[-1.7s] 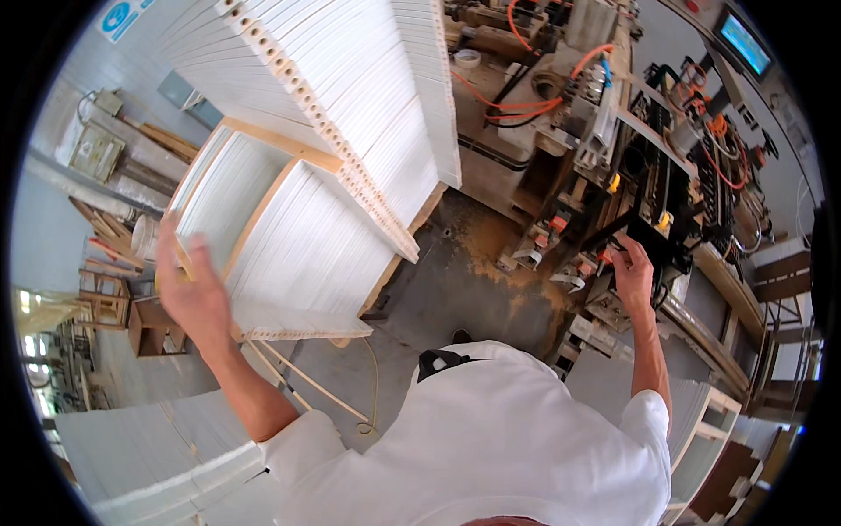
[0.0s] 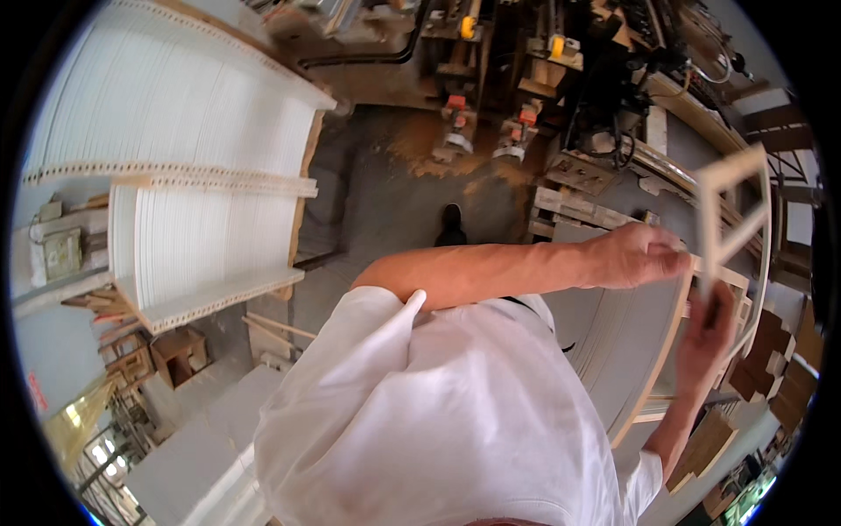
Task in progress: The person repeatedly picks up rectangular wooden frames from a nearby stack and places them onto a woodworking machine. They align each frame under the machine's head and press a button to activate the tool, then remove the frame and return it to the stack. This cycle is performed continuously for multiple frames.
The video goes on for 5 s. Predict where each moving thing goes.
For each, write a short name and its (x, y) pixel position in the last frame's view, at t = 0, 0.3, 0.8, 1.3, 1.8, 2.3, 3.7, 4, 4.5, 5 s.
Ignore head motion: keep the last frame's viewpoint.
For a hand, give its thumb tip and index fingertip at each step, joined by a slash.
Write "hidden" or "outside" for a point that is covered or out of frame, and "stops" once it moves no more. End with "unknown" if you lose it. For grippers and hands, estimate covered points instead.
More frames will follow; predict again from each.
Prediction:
wooden frame with crossbars: outside outside outside outside outside outside (485, 73) (447, 140) (428, 156) (431, 158)
wooden frame with crossbars: (732, 243) (661, 104) outside outside outside outside outside outside outside outside
left hand: (679, 263)/(672, 270) (578, 104)/(602, 109) (443, 28)/(457, 20) (435, 21)/(447, 15) outside outside/(508, 1) (466, 150)/(480, 152) (418, 187)/(428, 189) (406, 182)/(409, 185) (424, 175)/(429, 180)
right hand: (701, 296)/(713, 283) (617, 208)/(632, 179) (535, 78)/(535, 52) (522, 64)/(521, 42) (523, 10)/outside outside outside outside outside outside

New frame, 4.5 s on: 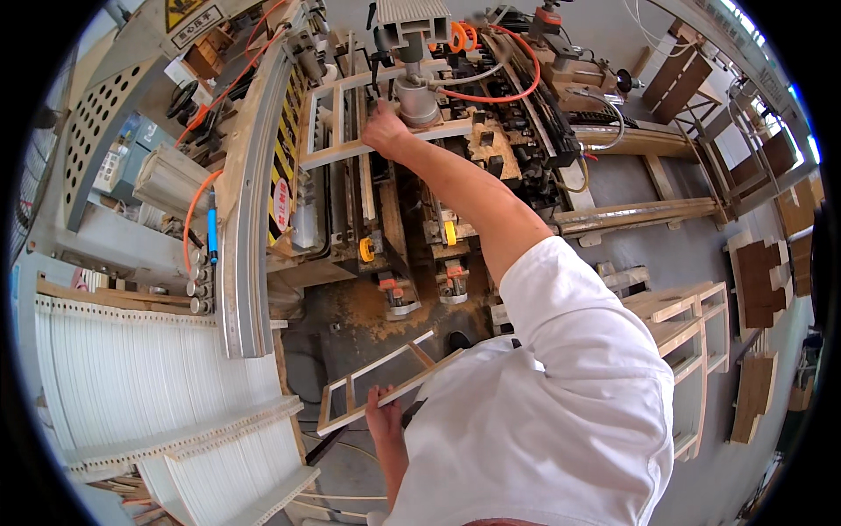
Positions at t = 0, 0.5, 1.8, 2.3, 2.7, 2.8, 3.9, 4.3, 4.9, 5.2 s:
wooden frame with crossbars: (381, 381) (384, 383) outside (185, 501) (176, 495) stops
wooden frame with crossbars: (671, 392) (671, 392) (671, 392) (671, 392) (671, 392) (671, 392) (682, 380) (523, 259) (408, 217) (394, 203)
left hand: (372, 389)/(376, 391) (385, 382)/(390, 384) outside (164, 511)/(167, 504) (229, 519)/(227, 513) (267, 513)/(260, 508) (500, 362)/(497, 351) (450, 312)/(470, 298) (352, 263)/(366, 253) (343, 257)/(355, 246)
right hand: (383, 141)/(380, 137) (391, 139)/(382, 134) (361, 360)/(355, 350) (407, 400)/(403, 391) (437, 394)/(435, 379) (447, 390)/(446, 375) (662, 421)/(672, 410) (515, 362)/(519, 340) (434, 294)/(430, 271) (423, 279)/(417, 259)

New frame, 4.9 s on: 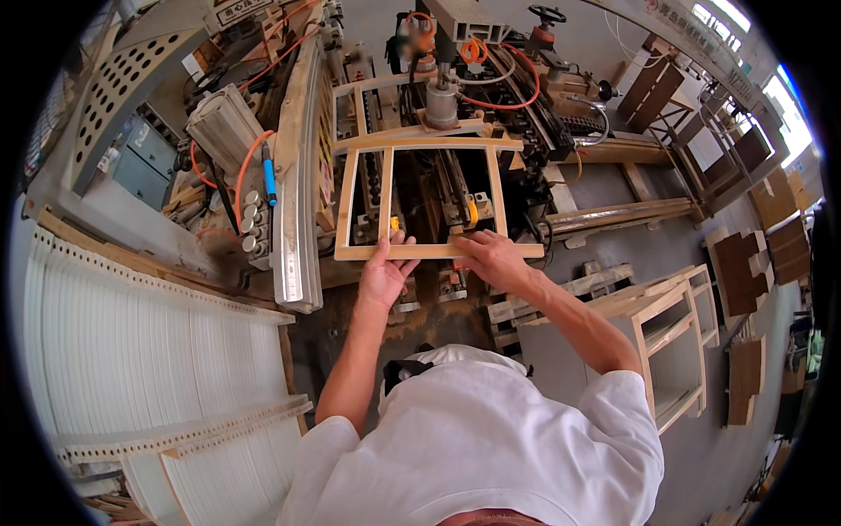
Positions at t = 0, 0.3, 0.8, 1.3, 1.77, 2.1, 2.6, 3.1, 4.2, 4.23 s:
wooden frame with crossbars: (398, 109) (398, 109) (398, 109) (398, 109) (393, 110) (399, 142) (432, 221) (426, 332) (420, 358) (420, 358)
wooden frame with crossbars: (431, 200) (419, 184) (413, 145) (398, 99) (394, 94) (390, 96) (390, 103) (393, 109) (403, 109) (403, 107)
left hand: (383, 239)/(394, 231) (372, 234)/(383, 225) (369, 198)/(385, 194) (409, 184)/(423, 186) (368, 145)/(387, 139) (387, 177)/(401, 174) (444, 278)/(455, 270) (426, 379)/(433, 371) (413, 362)/(417, 364) (414, 362)/(417, 364)
right hand: (464, 263)/(460, 242) (451, 251)/(446, 233) (440, 194)/(435, 183) (421, 132)/(420, 128) (417, 139)/(415, 132) (416, 137)/(413, 132) (413, 141)/(409, 135) (412, 135)/(409, 129) (407, 137)/(401, 131) (407, 138)/(402, 131)

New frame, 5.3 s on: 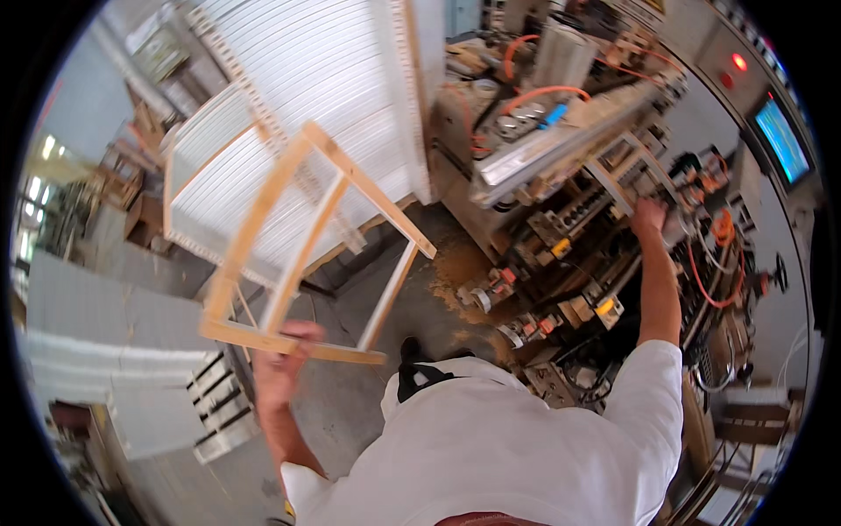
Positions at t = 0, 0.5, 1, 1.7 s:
wooden frame with crossbars: (319, 256) (182, 191) (229, 166) (200, 155)
wooden frame with crossbars: (640, 178) (649, 201) stops
left hand: (309, 343)/(309, 335) (111, 220)/(120, 209) (169, 141)/(174, 141) (208, 153)/(203, 129)
right hand: (635, 217)/(640, 209) (574, 189)/(584, 178) (487, 322)/(495, 312) (524, 414)/(537, 406)

